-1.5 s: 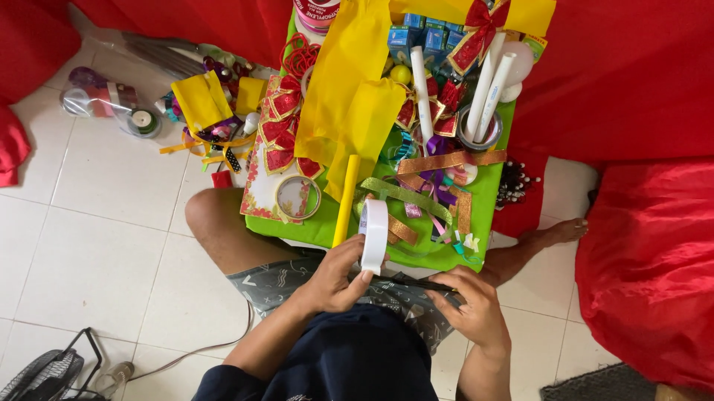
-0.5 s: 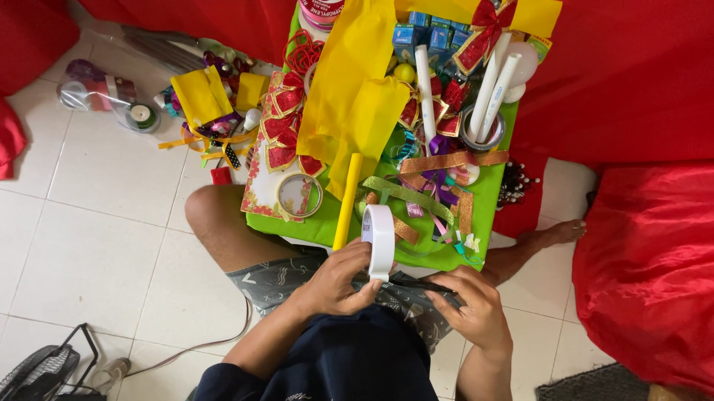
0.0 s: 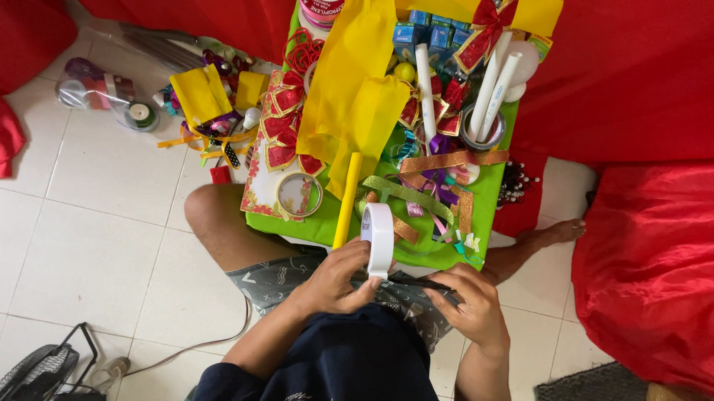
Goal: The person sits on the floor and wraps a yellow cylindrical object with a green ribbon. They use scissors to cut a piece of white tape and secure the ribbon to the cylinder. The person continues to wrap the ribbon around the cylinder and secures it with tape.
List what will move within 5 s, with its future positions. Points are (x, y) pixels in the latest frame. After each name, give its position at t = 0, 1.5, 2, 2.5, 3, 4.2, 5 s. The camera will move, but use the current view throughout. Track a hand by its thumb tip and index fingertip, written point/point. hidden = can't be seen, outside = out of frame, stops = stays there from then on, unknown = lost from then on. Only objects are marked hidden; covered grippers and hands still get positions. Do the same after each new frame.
white tape roll: (377, 238) (378, 227) (373, 223) (376, 224) (377, 223) (374, 219) (305, 186)
black scissors: (419, 283) (416, 272) (411, 269) (412, 268) (413, 266) (419, 266) (514, 225)
left hand: (379, 280)/(393, 265) (377, 259)/(390, 252) (374, 255)/(387, 248) (377, 255)/(389, 248) (377, 254)/(389, 251) (373, 251)/(387, 249) (325, 220)/(316, 194)
right hand: (426, 289)/(431, 279) (417, 278)/(426, 268) (413, 275)/(421, 265) (412, 274)/(420, 265) (413, 269)/(418, 261) (419, 271)/(425, 264) (501, 235)/(515, 235)

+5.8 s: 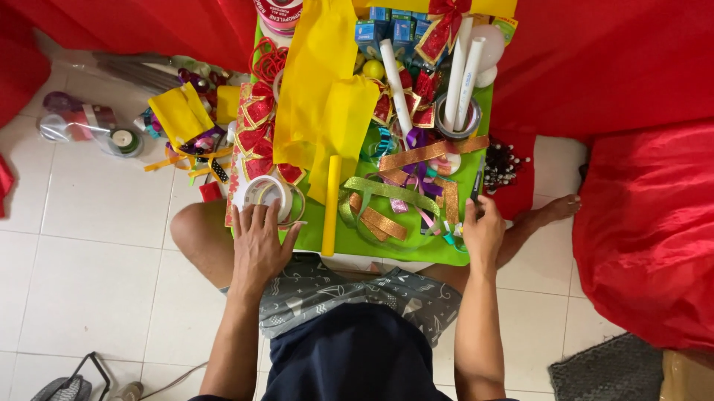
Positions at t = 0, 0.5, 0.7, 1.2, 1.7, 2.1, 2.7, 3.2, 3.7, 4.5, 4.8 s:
small piece of white tape: (300, 223) (315, 229) (350, 236) (374, 245) (389, 243) (408, 244) (418, 251) (407, 252) (394, 255) (391, 254) (389, 252)
left hand: (301, 225)/(278, 201) (314, 229)/(309, 209) (348, 239)/(351, 223) (375, 250)/(370, 234) (385, 257)/(377, 235) (369, 209)/(361, 196) (384, 245)/(375, 227) (393, 259)/(396, 240) (395, 265)/(395, 248) (391, 260)/(391, 250) (389, 258)/(390, 248)
right hand: (472, 201)/(477, 198) (461, 207)/(469, 199) (408, 241)/(406, 232) (386, 251)/(383, 246) (399, 246)/(394, 245) (416, 245)/(412, 243) (425, 249)/(430, 245) (414, 254)/(420, 246) (402, 255)/(412, 246) (396, 260)/(392, 251) (397, 257)/(392, 251)

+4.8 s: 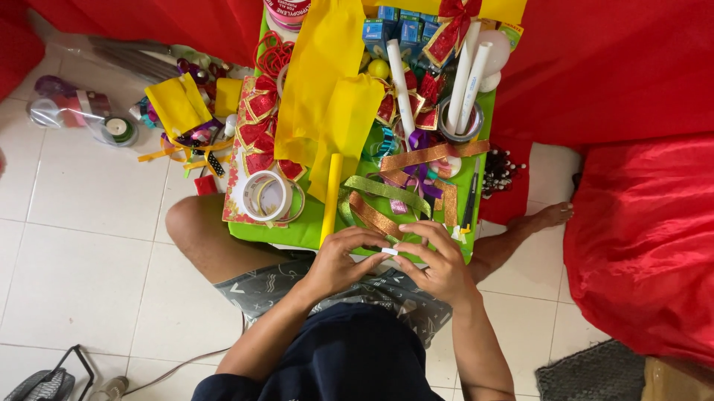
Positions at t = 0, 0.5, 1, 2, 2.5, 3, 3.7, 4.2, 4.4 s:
small piece of white tape: (389, 251) (398, 240) (387, 244) (389, 248) (392, 237) (388, 233) stops
left hand: (389, 257)/(391, 246) (383, 250)/(385, 236) (390, 257)/(389, 236) (389, 257)/(388, 241) (383, 247)/(370, 235) stops
right hand: (397, 255)/(393, 249) (407, 245)/(405, 243) (396, 249)/(394, 248) (393, 252)/(393, 247) (396, 242)/(398, 238) (393, 238)/(395, 234) stops

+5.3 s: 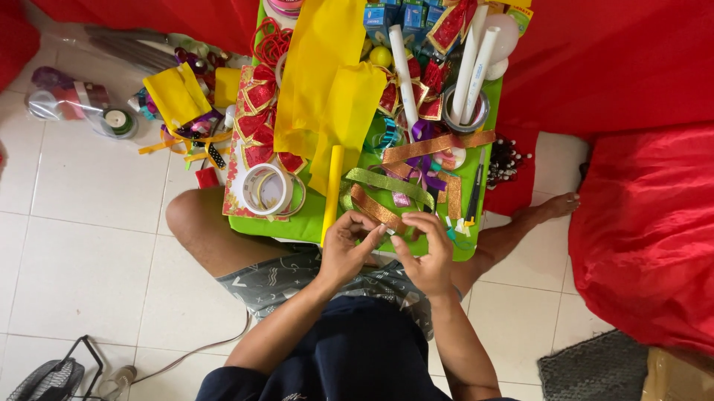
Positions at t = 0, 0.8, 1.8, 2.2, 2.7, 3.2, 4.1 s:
right hand: (393, 237)/(400, 224) (393, 235)/(393, 235) (396, 231)/(390, 232) (391, 238)/(389, 234) (392, 234)/(390, 234) (394, 232)/(392, 233) (392, 234)/(386, 237)

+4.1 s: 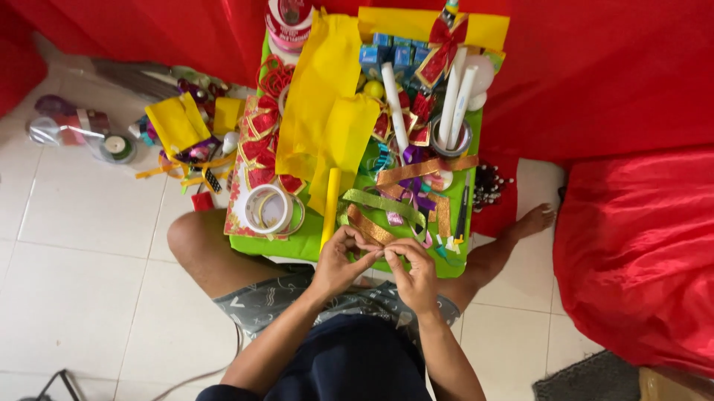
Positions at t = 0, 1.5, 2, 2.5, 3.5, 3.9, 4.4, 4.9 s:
left hand: (385, 256)/(365, 244) (407, 235)/(388, 232) (377, 250)/(358, 246) (359, 246)/(341, 243) (349, 235)/(331, 233) (390, 237)/(365, 229) (409, 257)/(379, 246) (401, 253)/(373, 248)
right hand: (389, 249)/(383, 252) (410, 177)/(409, 170) (383, 96)/(396, 82) (382, 108)/(390, 94) (372, 99)/(377, 73) (395, 237)/(387, 219) (409, 257)/(408, 253) (408, 250)/(403, 253)

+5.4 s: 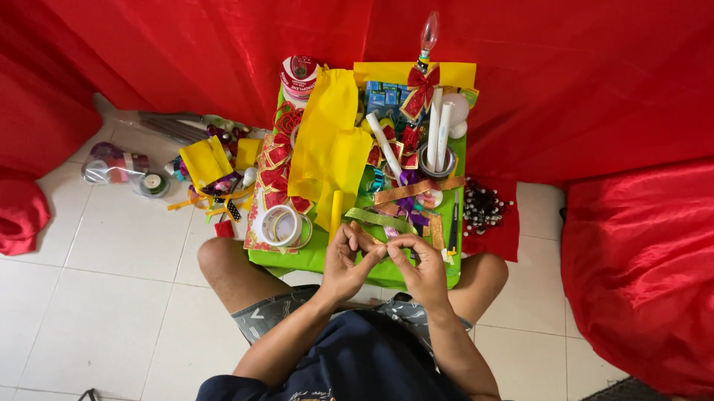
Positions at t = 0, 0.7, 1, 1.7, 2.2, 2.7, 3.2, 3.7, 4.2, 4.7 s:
left hand: (387, 248)/(358, 248) (381, 266)/(362, 259) (380, 272)/(360, 268) (386, 278)/(363, 270) (389, 272)/(369, 264) (391, 272)/(371, 264) (387, 270)/(367, 264) (388, 272)/(368, 264) (387, 274)/(366, 269) (386, 274)/(366, 273)
right hand: (390, 248)/(387, 248) (383, 259)/(381, 261) (382, 270)/(379, 266) (388, 267)/(383, 268) (399, 261)/(394, 262) (397, 265)/(394, 264) (392, 265)/(388, 267) (392, 262)/(389, 262) (391, 273)/(390, 270) (388, 273)/(388, 269)

